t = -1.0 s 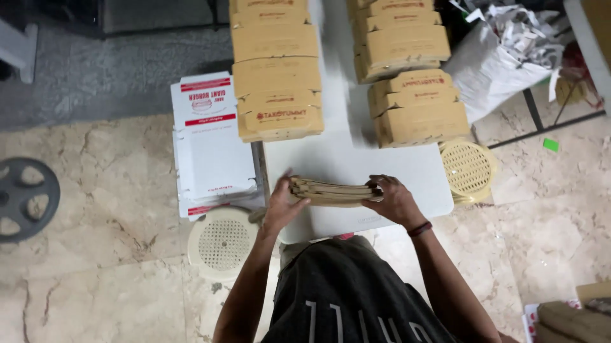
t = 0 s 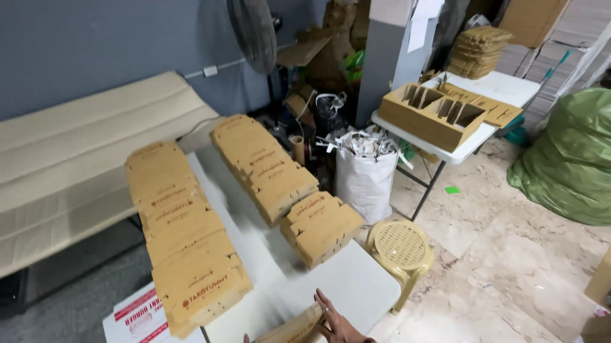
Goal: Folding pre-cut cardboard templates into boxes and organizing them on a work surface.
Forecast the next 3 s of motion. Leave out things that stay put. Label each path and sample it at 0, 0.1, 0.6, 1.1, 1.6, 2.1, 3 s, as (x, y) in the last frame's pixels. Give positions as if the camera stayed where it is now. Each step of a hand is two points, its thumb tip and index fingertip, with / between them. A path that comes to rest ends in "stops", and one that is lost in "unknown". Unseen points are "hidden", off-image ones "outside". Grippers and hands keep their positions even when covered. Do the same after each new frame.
stack of brown Takoyummy cardboard box templates: (294, 330) (300, 321) (310, 303) (286, 323) (306, 292) (313, 334) outside
right hand: (314, 325)/(315, 292) (320, 311)/(313, 292) (275, 332)/(249, 311) (288, 313)/(309, 302) (329, 259)/(340, 232) (283, 277)/(281, 279) outside

